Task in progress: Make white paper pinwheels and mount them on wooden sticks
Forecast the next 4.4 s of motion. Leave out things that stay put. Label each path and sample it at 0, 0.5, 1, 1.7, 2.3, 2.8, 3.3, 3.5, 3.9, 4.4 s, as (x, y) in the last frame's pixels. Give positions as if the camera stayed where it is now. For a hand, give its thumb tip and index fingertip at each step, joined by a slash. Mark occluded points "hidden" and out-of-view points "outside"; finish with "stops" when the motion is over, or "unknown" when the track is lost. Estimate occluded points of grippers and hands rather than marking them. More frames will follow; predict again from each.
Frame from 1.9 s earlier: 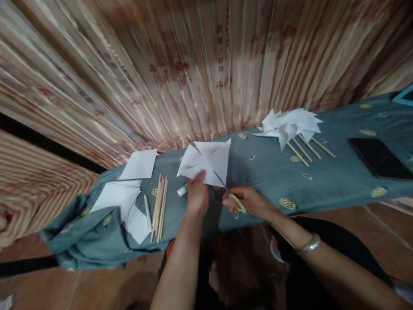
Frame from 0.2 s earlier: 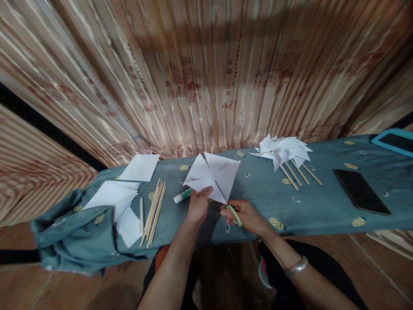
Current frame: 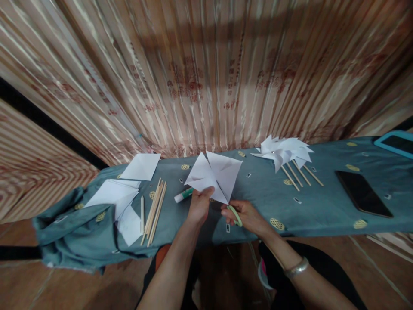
white paper square with diagonal slits: (214, 175) (215, 178) (215, 177) (216, 178) (208, 176) (226, 184) (233, 194) (234, 195) (230, 190) (229, 194)
scissors with light green handles: (229, 206) (230, 205) (230, 205) (230, 206) (236, 213) (265, 194) (268, 191) stops
left hand: (217, 187)/(212, 184) (218, 190)/(214, 187) (218, 190)/(215, 188) (217, 190)/(214, 187) (211, 186)/(206, 182) (226, 195)/(223, 190) (227, 201)/(223, 188) (219, 199)/(217, 182) (231, 213)/(236, 204) (229, 215)/(232, 204)
right hand: (219, 213)/(222, 212) (220, 212)/(224, 214) (219, 212)/(224, 215) (218, 211)/(224, 215) (225, 220)/(231, 219) (266, 202)/(271, 192) (273, 198)/(275, 187) (270, 193)/(269, 189) (240, 201)/(230, 192) (237, 200)/(237, 187)

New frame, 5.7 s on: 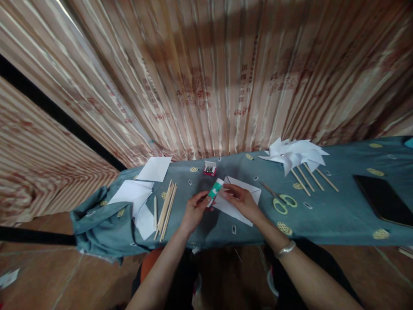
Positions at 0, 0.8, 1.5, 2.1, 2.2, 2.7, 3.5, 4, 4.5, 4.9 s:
green and white glue stick: (215, 189) (238, 181) (252, 184) (244, 185) (244, 186) (245, 189) (242, 192) (241, 193) (247, 189) (244, 190)
small white glue stick cap: (209, 202) (204, 194) (199, 192) stops
left hand: (212, 197)/(212, 193) (203, 194)/(209, 189) (245, 222)/(245, 204) stops
right hand: (224, 193)/(222, 188) (243, 176)/(239, 180) (249, 186)/(252, 190) (247, 185)/(250, 190) (248, 185)/(250, 190) (250, 192)/(250, 185) (249, 194)/(250, 187) (249, 198)/(251, 190) (249, 189)/(252, 190) (243, 193)/(247, 192)

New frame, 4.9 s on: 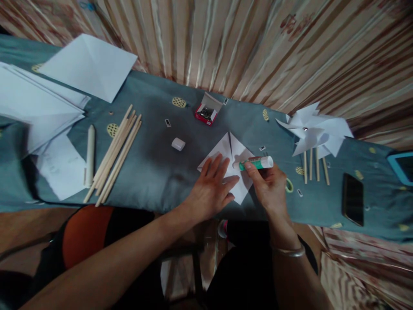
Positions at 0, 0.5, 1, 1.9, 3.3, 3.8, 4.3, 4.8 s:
green and white glue stick: (256, 164) (253, 159) (248, 158) (245, 162) (256, 162) (254, 161) (253, 164) (249, 165)
right hand: (246, 164)/(248, 163) (242, 160)/(244, 161) (237, 158)/(241, 160) (235, 163)/(241, 168) (246, 161)/(247, 162) (242, 162)/(245, 163) (241, 166)/(244, 166) (237, 167)/(241, 166)

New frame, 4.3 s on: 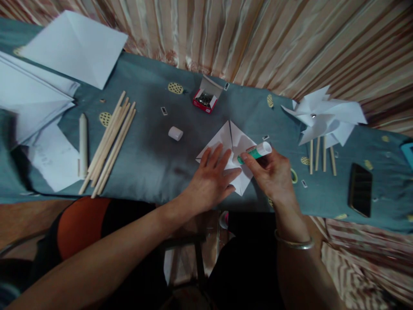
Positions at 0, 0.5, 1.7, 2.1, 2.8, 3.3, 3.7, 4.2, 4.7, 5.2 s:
green and white glue stick: (255, 153) (250, 154) (255, 148) (270, 150) (273, 151) (237, 147) (231, 152) (231, 154) (228, 155) (217, 158)
small white glue stick cap: (176, 133) (176, 133) (176, 133) (176, 133) (188, 140) (198, 145) (201, 146) (203, 149) (205, 153) (197, 156)
left hand: (233, 188)/(240, 172) (232, 188)/(239, 172) (233, 188)/(240, 172) (233, 188)/(239, 172) (174, 145)/(191, 133) (198, 152)/(202, 138) (204, 154)/(205, 138) (208, 157)/(208, 140) (209, 160)/(210, 144) (207, 161)/(208, 148)
right hand: (242, 156)/(245, 156) (238, 157)/(242, 156) (244, 148)/(246, 149) (265, 145)/(260, 150) (285, 145)/(274, 151) (247, 153)/(244, 144) (236, 156)/(236, 146) (235, 158)/(235, 148) (234, 159)/(232, 151) (229, 158)/(225, 149)

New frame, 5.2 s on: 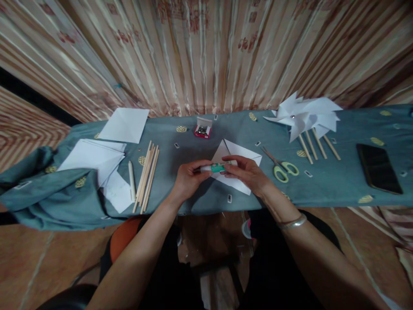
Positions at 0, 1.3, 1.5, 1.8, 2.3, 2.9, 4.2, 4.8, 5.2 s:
green and white glue stick: (219, 168) (193, 156) stops
small white glue stick cap: (205, 170) (180, 162) stops
left hand: (213, 172)/(212, 163) (236, 187)/(239, 187) (235, 183)/(238, 183) (234, 178)/(237, 182) (235, 179)/(239, 176) (232, 177)/(237, 175) (234, 181)/(236, 178) (232, 179)/(235, 176) (221, 172)/(228, 168)
right hand: (225, 166)/(224, 160) (254, 173)/(243, 169) (254, 175)/(244, 170) (243, 175)/(241, 173) (240, 173)/(240, 175) (250, 174)/(240, 169) (243, 178)/(230, 167) (255, 164)/(250, 153) (258, 168)/(251, 161)

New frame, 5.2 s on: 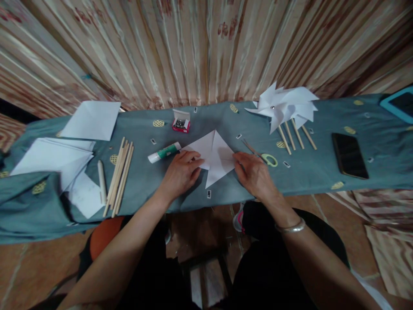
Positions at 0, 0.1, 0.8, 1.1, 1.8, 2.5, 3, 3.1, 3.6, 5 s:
white paper square with diagonal slits: (212, 156) (212, 156) (214, 159) (218, 166) stops
left hand: (199, 168)/(207, 164) (203, 171)/(209, 164) (217, 183)/(216, 185) (216, 191)/(215, 191) (220, 196)/(227, 187) (220, 195)/(225, 188) (221, 195)/(224, 190) (221, 195)/(224, 190) (221, 194)/(221, 194) (213, 186)/(214, 179)
right hand: (236, 163)/(230, 156) (236, 163)/(229, 157) (247, 173)/(233, 163) (243, 187)/(231, 174) (227, 174)/(226, 176) (225, 173)/(225, 175) (224, 174)/(220, 171) (224, 174)/(218, 171) (225, 181)/(210, 171) (241, 168)/(240, 158)

